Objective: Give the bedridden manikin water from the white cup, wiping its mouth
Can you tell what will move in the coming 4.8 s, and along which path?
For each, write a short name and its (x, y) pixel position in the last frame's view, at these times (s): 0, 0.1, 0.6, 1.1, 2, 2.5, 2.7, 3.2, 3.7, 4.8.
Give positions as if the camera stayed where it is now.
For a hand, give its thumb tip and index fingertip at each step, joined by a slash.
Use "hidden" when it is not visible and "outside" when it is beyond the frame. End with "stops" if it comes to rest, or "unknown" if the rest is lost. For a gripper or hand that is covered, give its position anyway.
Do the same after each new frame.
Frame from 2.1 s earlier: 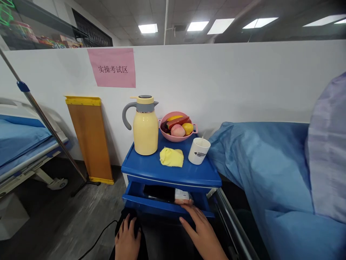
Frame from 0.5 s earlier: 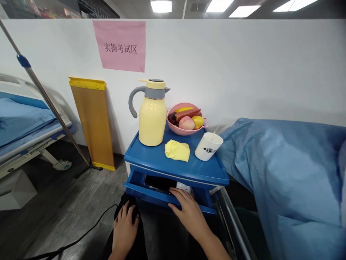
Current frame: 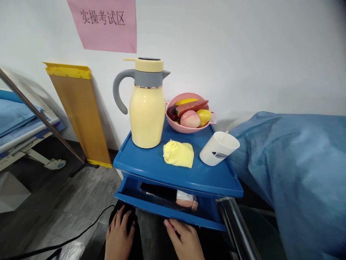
blue top cabinet drawer: (169, 212) (169, 212) (170, 194) (156, 196) stops
yellow thermos jug: (147, 108) (147, 108) (147, 108) (147, 108) (138, 139) hidden hidden hidden hidden hidden
white cup with straw: (218, 149) (218, 149) (218, 149) (218, 149) (241, 242) hidden hidden hidden hidden hidden
left hand: (131, 222)/(131, 211) (131, 219)/(132, 209) (131, 218)/(132, 209) (112, 198)/(109, 187) (113, 85)/(100, 108) unknown
right hand: (167, 222)/(163, 227) (167, 220)/(164, 228) (169, 190)/(167, 200) (231, 182)/(243, 173) (224, 255)/(233, 210) unknown

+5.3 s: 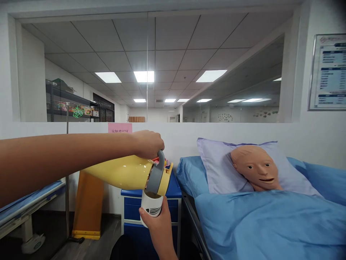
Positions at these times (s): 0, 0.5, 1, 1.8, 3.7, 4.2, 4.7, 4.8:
white cup with straw: (152, 206) (153, 206) (154, 206) (155, 206) hidden hidden (211, 195) (224, 195)
yellow cloth: (152, 182) (152, 182) (152, 182) (152, 182) (152, 182) (157, 181) (190, 193) (201, 193)
left hand: (157, 155)/(153, 156) (161, 154)/(158, 156) (164, 154)/(162, 156) (165, 154)/(163, 154) unknown

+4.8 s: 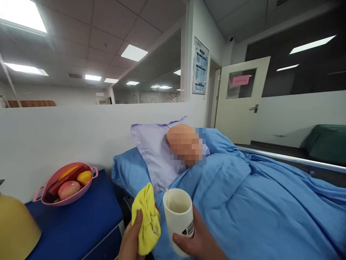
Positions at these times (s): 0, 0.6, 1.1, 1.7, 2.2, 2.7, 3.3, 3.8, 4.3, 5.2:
white cup with straw: (180, 219) (213, 182) stops
yellow cloth: (146, 218) (184, 200) (193, 207) (193, 210) stops
left hand: (142, 211)/(151, 206) (178, 191)/(179, 186) (187, 202)/(188, 192) (188, 204)/(188, 195) stops
right hand: (171, 237)/(170, 201) (209, 182)/(209, 175) (212, 178)/(206, 173) stops

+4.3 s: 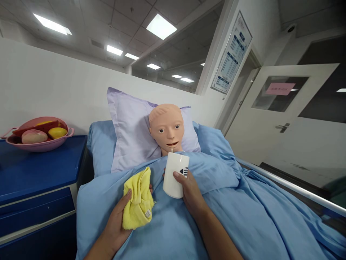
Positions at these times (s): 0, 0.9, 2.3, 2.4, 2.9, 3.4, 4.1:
white cup with straw: (176, 175) (176, 175) (191, 172) stops
yellow cloth: (138, 199) (138, 199) (163, 149) (177, 146) (175, 145) (192, 139) (179, 148)
left hand: (134, 190)/(143, 184) (134, 190)/(142, 183) (160, 159)/(158, 141) (170, 154)/(175, 139) (180, 156)/(187, 151) (190, 148)/(201, 144) (179, 157)/(193, 153)
right hand: (173, 171)/(171, 167) (173, 171)/(170, 166) (186, 167)/(191, 165) (187, 167)/(192, 165) (188, 166)/(192, 163) stops

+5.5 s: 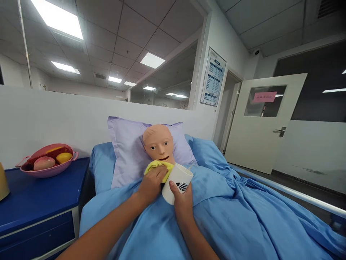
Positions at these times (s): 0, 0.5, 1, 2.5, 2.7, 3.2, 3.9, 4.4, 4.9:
white cup with straw: (177, 184) (167, 187) (165, 187) (166, 185) (166, 185) (171, 182) stops
yellow cloth: (159, 170) (145, 192) (143, 194) stops
left hand: (164, 177)/(170, 169) (143, 182)/(149, 181) (139, 186)/(146, 183) (138, 187)/(145, 184) (138, 186)/(145, 184) (138, 186)/(145, 183) (139, 187)/(144, 183) (138, 186)/(144, 183) (137, 185)/(144, 183)
right hand: (171, 179)/(179, 174) (161, 186)/(167, 177) (159, 186)/(165, 177) (162, 181)/(165, 176) (162, 181)/(165, 176) (169, 176)/(169, 173) (168, 177)/(168, 174) stops

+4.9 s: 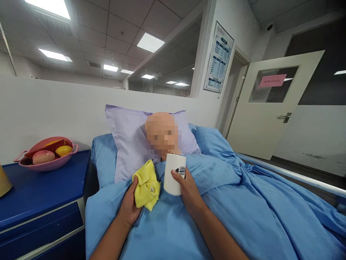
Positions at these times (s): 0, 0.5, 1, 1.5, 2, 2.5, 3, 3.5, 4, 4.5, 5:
white cup with straw: (175, 175) (174, 175) (174, 175) (174, 175) (173, 176) (173, 176) (176, 175) (188, 173) stops
yellow cloth: (146, 186) (147, 186) (146, 186) (147, 187) (146, 188) (146, 188) (150, 189) (183, 144) (172, 152) (185, 142) (171, 152)
left hand: (140, 177)/(148, 174) (139, 177)/(148, 174) (140, 177)/(148, 174) (140, 177)/(149, 174) (140, 177)/(149, 175) (141, 178)/(148, 175) (153, 182)/(150, 174) (181, 152)/(187, 143) (177, 164)/(182, 156) (187, 154)/(188, 147) (173, 162)/(180, 156)
right hand: (172, 170)/(172, 165) (172, 169)/(172, 164) (172, 170)/(172, 165) (171, 170)/(172, 165) (171, 170)/(172, 165) (170, 171)/(171, 164) (171, 173)/(174, 162) (182, 167)/(188, 162) (188, 164)/(190, 162) (187, 164)/(189, 162) (184, 164)/(188, 162)

